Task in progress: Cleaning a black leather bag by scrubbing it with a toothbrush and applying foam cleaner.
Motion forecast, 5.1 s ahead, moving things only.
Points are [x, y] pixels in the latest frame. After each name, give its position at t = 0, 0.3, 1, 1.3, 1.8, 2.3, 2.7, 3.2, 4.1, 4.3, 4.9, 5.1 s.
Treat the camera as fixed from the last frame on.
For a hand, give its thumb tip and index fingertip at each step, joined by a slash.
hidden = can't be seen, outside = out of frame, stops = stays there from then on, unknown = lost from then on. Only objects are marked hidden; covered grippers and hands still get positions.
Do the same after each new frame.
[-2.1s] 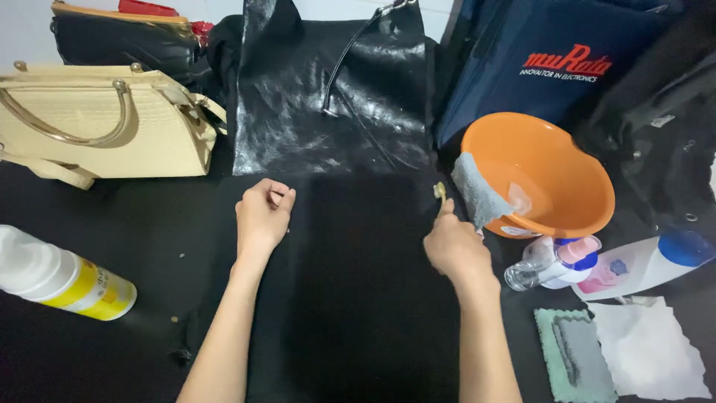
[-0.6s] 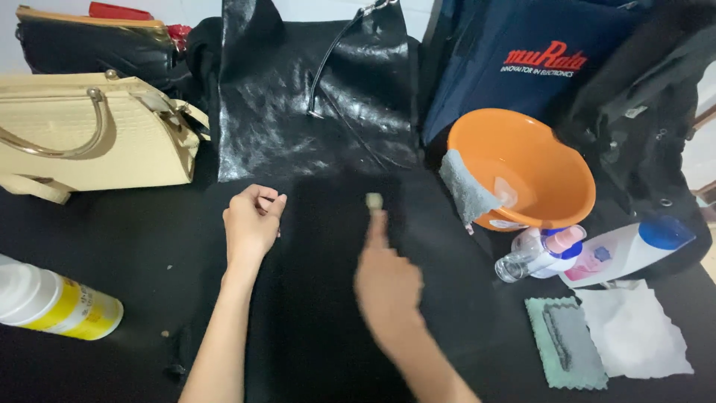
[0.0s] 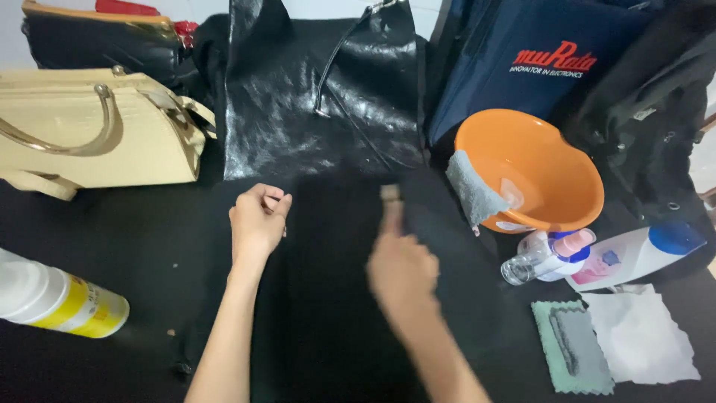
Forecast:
cream-colored toothbrush: [390, 200] [317, 217] [385, 207] [317, 197] [295, 221] [375, 213] [446, 212] [452, 221] [408, 229] [442, 227] [398, 231] [334, 242]
right hand: [386, 252]/[387, 239] [337, 276]/[326, 217] [385, 258]/[391, 215] [331, 249]/[328, 199] [303, 278]/[301, 227] [376, 260]/[387, 220] [455, 257]/[456, 219] [456, 273]/[461, 225] [413, 264]/[416, 245] [443, 281]/[451, 232] [404, 286]/[409, 238] [348, 290]/[342, 244]

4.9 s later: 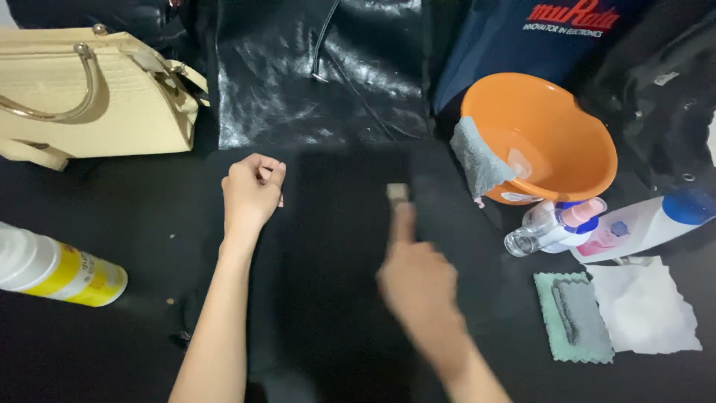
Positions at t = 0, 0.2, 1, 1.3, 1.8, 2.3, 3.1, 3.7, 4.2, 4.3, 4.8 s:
cream-colored toothbrush: [398, 201] [333, 212] [459, 204] [366, 212] [392, 206] [432, 195] [379, 182] [449, 174] [447, 177] [405, 175] [441, 167]
left hand: [277, 170]/[281, 171] [279, 166]/[286, 174] [277, 170]/[281, 172] [277, 169]/[280, 170] [277, 168]/[280, 170] [279, 169]/[280, 170] [288, 174]/[279, 168] stops
right hand: [404, 257]/[410, 209] [347, 260]/[341, 214] [459, 252]/[465, 210] [375, 263]/[376, 222] [401, 246]/[401, 210] [440, 235]/[435, 224] [397, 223]/[388, 189] [448, 213]/[459, 182] [450, 218]/[454, 182] [403, 218]/[411, 223] [446, 204]/[450, 173]

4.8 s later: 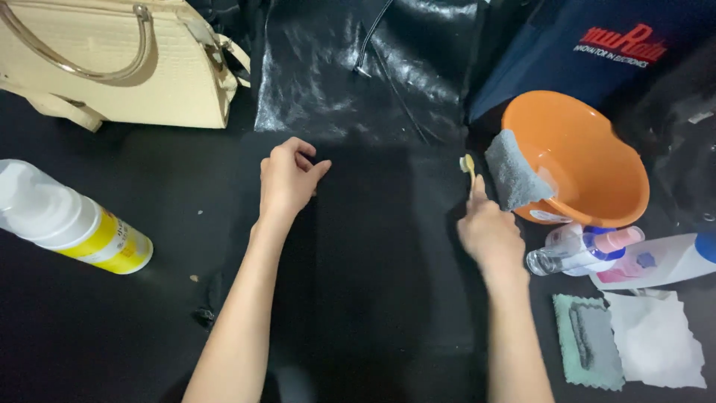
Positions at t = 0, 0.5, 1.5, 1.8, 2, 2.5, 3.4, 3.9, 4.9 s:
cream-colored toothbrush: [473, 176] [458, 172] [454, 196] [332, 202] [362, 206] [482, 227] [358, 215] [364, 207] [405, 201]
left hand: [322, 166]/[313, 154] [323, 168]/[311, 154] [323, 166]/[312, 156] [328, 162]/[317, 161] [326, 163]/[315, 163] [395, 210]/[390, 164] [321, 156]/[303, 166] [320, 157]/[302, 176] [324, 158]/[305, 184]
right hand: [475, 213]/[480, 183] [459, 207]/[464, 176] [460, 231]/[464, 201] [342, 264]/[339, 206] [382, 251]/[364, 207] [485, 238]/[457, 220] [362, 261]/[362, 217] [366, 274]/[370, 212] [404, 255]/[409, 212]

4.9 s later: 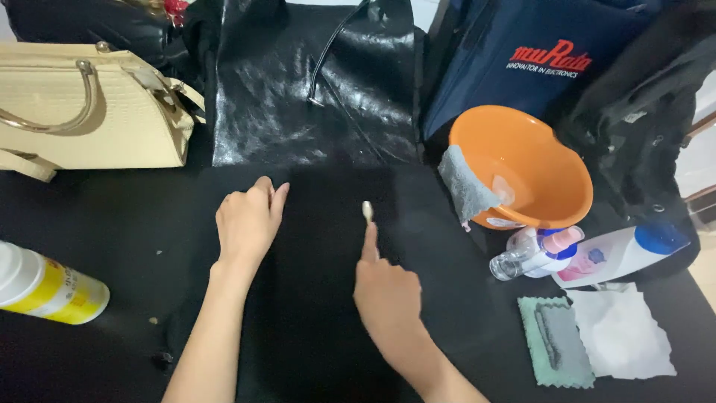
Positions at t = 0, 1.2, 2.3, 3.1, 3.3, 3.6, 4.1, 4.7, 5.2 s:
cream-colored toothbrush: [369, 221] [411, 241] [436, 240] [393, 242] [424, 220] [393, 240] [455, 211] [404, 230] [435, 217]
right hand: [373, 273]/[374, 230] [424, 298]/[417, 245] [451, 296]/[444, 243] [409, 293]/[405, 251] [428, 269]/[440, 273] [409, 279]/[405, 258] [452, 243]/[459, 214] [419, 274]/[411, 242] [444, 265]/[442, 217]

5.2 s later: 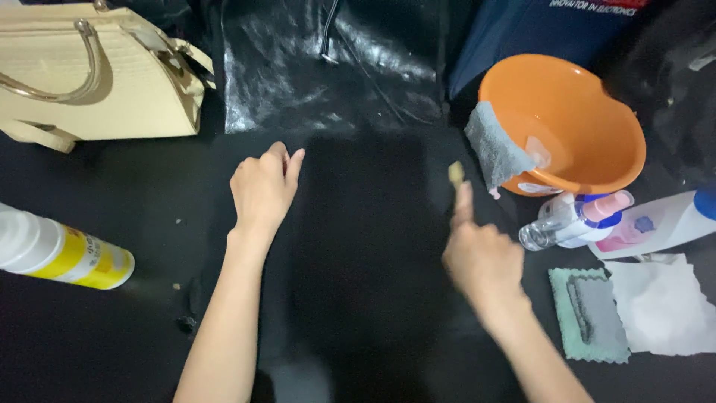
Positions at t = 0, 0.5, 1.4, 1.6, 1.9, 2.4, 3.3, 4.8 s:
cream-colored toothbrush: [459, 184] [409, 206] [407, 212] [468, 194] [356, 229] [321, 214] [308, 209] [343, 246]
left hand: [299, 153]/[283, 172] [299, 150]/[282, 174] [300, 152]/[284, 179] [300, 151]/[285, 177] [300, 151]/[284, 174] [296, 153]/[282, 177] [288, 154]/[291, 157] [286, 155]/[289, 157]
right hand: [467, 235]/[467, 183] [423, 258]/[418, 209] [433, 263]/[418, 222] [474, 243]/[480, 202] [378, 279]/[365, 232] [343, 268]/[327, 211] [335, 270]/[321, 215] [380, 240]/[342, 235]

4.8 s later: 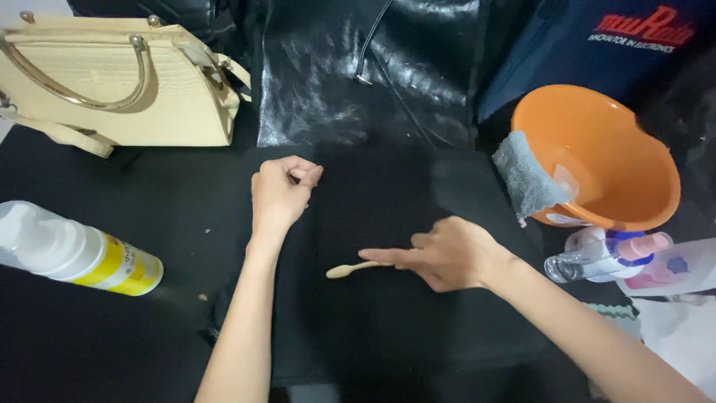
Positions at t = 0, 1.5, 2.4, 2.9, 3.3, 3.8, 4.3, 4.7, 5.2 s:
cream-colored toothbrush: [367, 265] [365, 264] [350, 232] [361, 301] [374, 291] [383, 267] [424, 204] [417, 215] [459, 206]
right hand: [405, 262]/[366, 254] [409, 266]/[394, 266] [389, 229]/[356, 221] [408, 292]/[381, 289] [411, 286]/[368, 284] [428, 242]/[408, 240] [446, 225]/[463, 229] [456, 243]/[436, 227] [479, 240]/[472, 196]

